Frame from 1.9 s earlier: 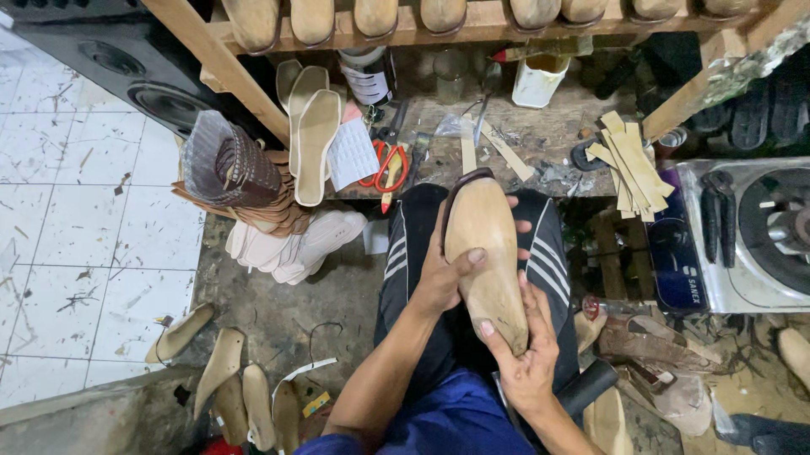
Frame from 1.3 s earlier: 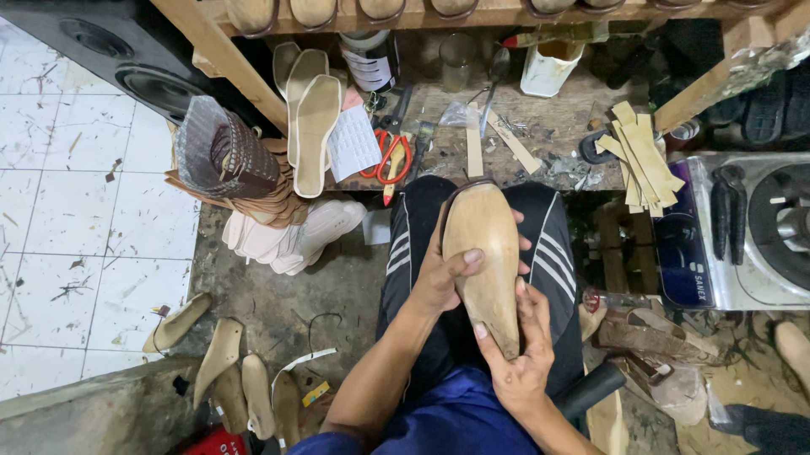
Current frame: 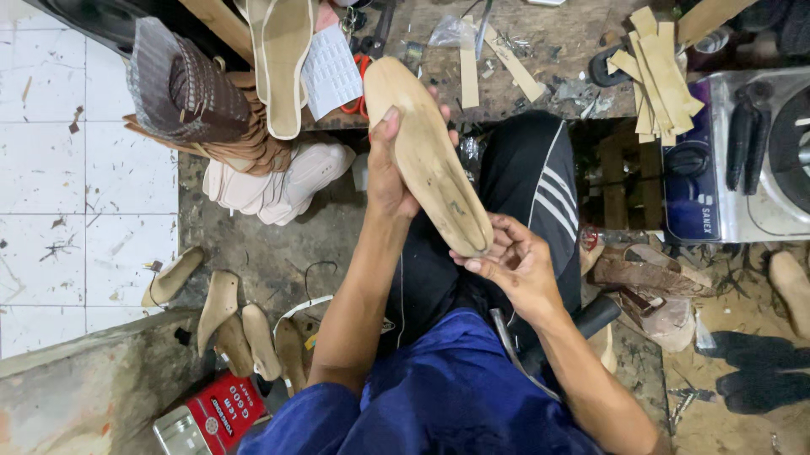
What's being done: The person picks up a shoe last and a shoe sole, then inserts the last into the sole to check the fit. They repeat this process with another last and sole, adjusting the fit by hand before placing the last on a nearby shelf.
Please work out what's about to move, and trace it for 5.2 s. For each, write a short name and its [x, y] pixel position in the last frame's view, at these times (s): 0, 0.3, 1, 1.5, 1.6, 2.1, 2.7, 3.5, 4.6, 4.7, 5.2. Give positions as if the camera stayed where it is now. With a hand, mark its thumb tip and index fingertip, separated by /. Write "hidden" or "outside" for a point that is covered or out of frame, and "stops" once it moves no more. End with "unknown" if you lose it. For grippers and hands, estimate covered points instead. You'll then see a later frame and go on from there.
wooden shoe last with dark-edged sole: [428, 157] [454, 170] [460, 184] [547, 117] [513, 137] [502, 141] [494, 145] [502, 148] [492, 146] [490, 139] [497, 138]
left hand: [391, 113]/[429, 91] [431, 141]/[455, 94] [394, 129]/[476, 100] [535, 174]/[543, 96] [517, 171]/[570, 128] [506, 128]/[531, 71] [451, 179]/[439, 127] [453, 182]/[440, 130] [455, 172]/[443, 122] stops
right hand: [468, 264]/[474, 221] [491, 270]/[485, 225] [486, 282]/[486, 230] [536, 230]/[581, 182] [571, 210]/[620, 177] [535, 204]/[489, 161] [542, 208]/[473, 158] [524, 49]/[529, 39] [484, 109]/[468, 98] [464, 140]/[441, 124] [446, 138]/[438, 106]

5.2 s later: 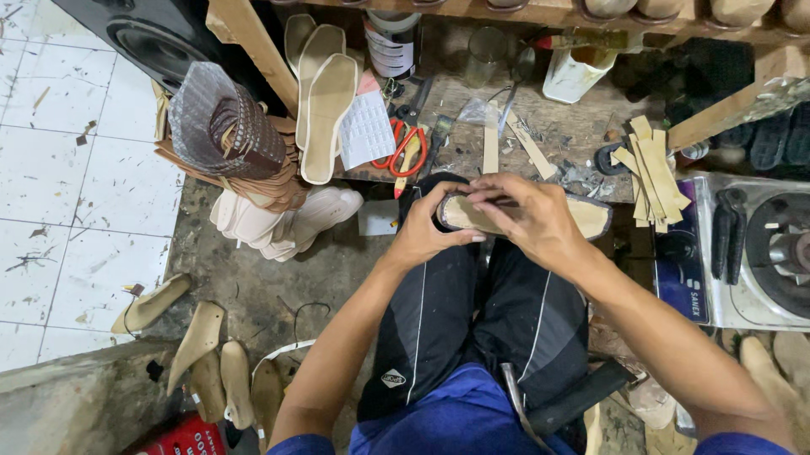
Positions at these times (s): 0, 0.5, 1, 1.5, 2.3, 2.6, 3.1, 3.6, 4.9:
black-handled cobbler's hammer: [575, 399] [575, 399] [575, 399] [575, 399] [575, 399] [575, 399] [563, 322] [519, 233] [558, 407]
left hand: [479, 238]/[469, 191] [477, 242]/[470, 195] [478, 242]/[469, 197] [475, 245]/[466, 199] [473, 239]/[463, 195] [478, 239]/[470, 191] [478, 241]/[472, 194] [477, 238]/[469, 192] [509, 241]/[561, 210]
right hand: [480, 210]/[476, 182] [482, 229]/[470, 214] [480, 217]/[475, 205] [468, 203]/[471, 195] [461, 216]/[453, 194] [548, 314]/[549, 296] [548, 339]/[554, 309] [503, 244]/[513, 244] [572, 370]/[572, 370]

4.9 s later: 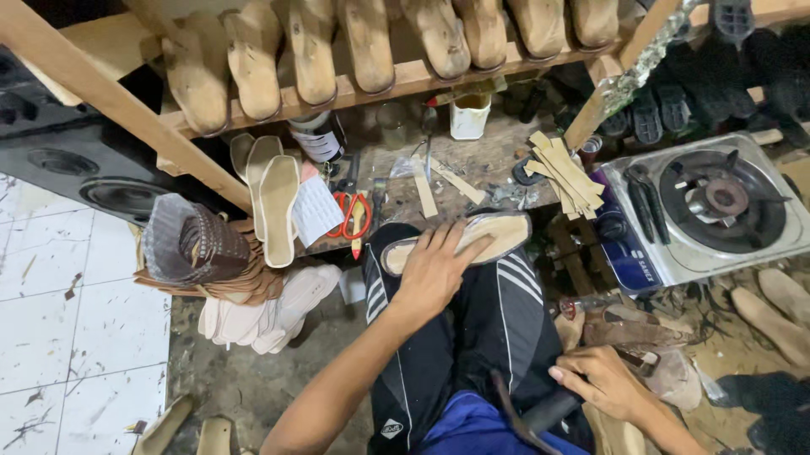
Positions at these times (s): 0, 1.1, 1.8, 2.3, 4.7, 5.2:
wooden shoe last with dark-edged sole: [458, 244] [471, 298] [413, 261] [455, 260] hidden hidden
black-handled cobbler's hammer: [552, 409] [554, 393] stops
left hand: [452, 268]/[480, 228] [474, 291]/[455, 229] [369, 221]/[402, 213] [404, 220]/[382, 192] [395, 262]/[386, 242] [392, 263]/[383, 243]
right hand: [555, 370]/[559, 370] [474, 366]/[513, 331] [472, 353]/[506, 260] [525, 332]/[494, 293] unknown

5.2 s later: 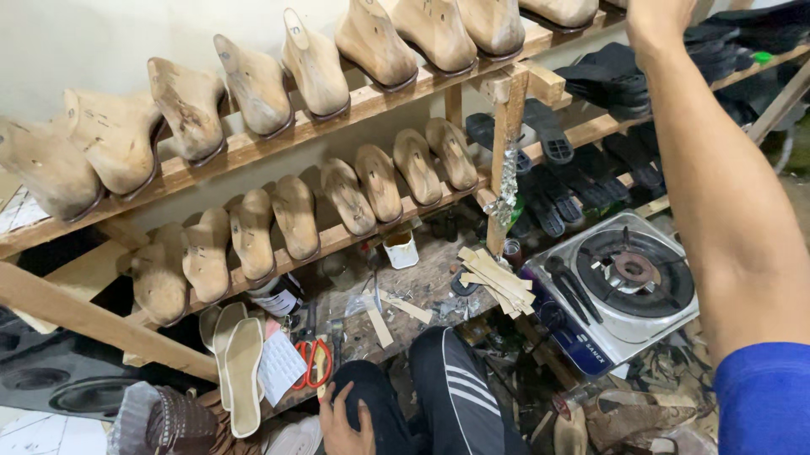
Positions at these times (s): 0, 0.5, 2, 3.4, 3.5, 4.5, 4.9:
left hand: [360, 402]/[348, 384] [360, 400]/[347, 380] [364, 386]/[348, 368] stops

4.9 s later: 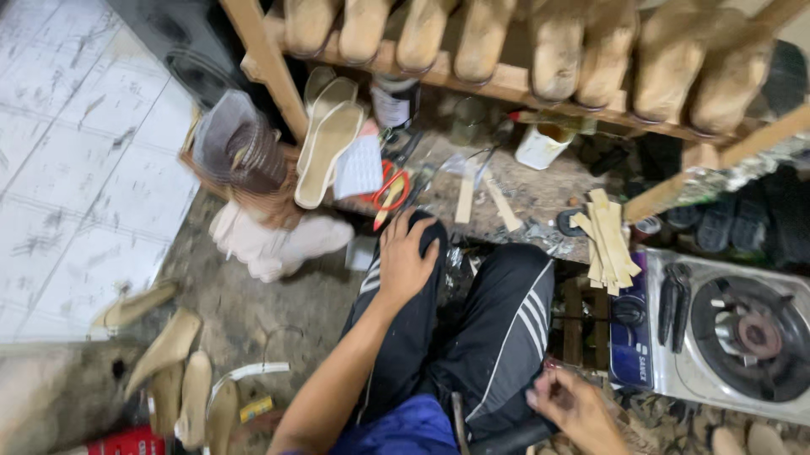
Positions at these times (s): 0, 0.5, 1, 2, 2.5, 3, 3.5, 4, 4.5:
black-handled cobbler's hammer: [509, 437] [473, 454] [571, 360] [685, 412] [705, 407] [710, 412] stops
left hand: [435, 244]/[430, 219] [434, 248]/[433, 224] [433, 250]/[433, 228] [429, 253]/[429, 232] [426, 253]/[427, 233] [443, 235]/[441, 229] [442, 231]/[438, 226] stops
right hand: [532, 402]/[542, 395] outside/[493, 445] [548, 363]/[561, 348] [673, 415]/[704, 412] [691, 412]/[723, 401] [479, 338]/[546, 320] [486, 338]/[552, 317] [491, 339]/[559, 319] [538, 278]/[603, 267]

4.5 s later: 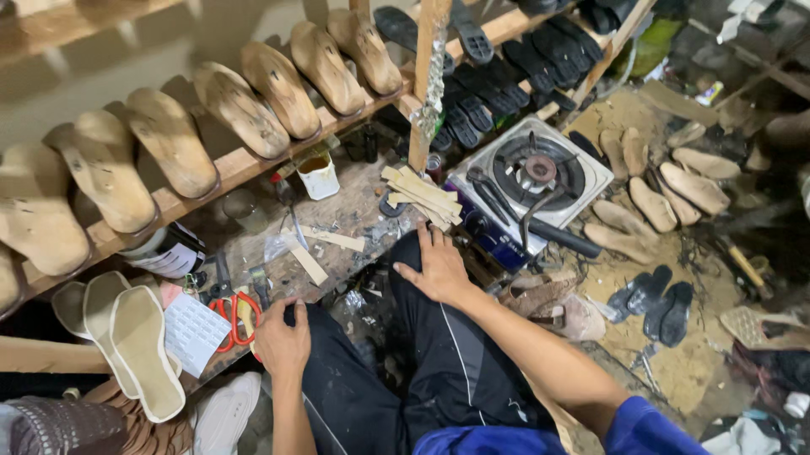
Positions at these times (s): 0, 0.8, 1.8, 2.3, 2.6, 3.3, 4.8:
beige insole with white edging: [146, 351] [146, 351] [146, 351] [146, 351] [146, 351] [127, 346] [115, 332]
left hand: [299, 301]/[293, 299] [363, 280]/[364, 271] [353, 299]/[351, 298] [354, 306]/[349, 304] [308, 319]/[300, 306] [159, 360]/[116, 353] [326, 325]/[297, 304]
right hand: [396, 266]/[423, 217] [384, 265]/[395, 268] [364, 281]/[367, 292] [359, 283]/[364, 295] [365, 283]/[364, 255] [406, 351]/[403, 305] [371, 296]/[378, 242]

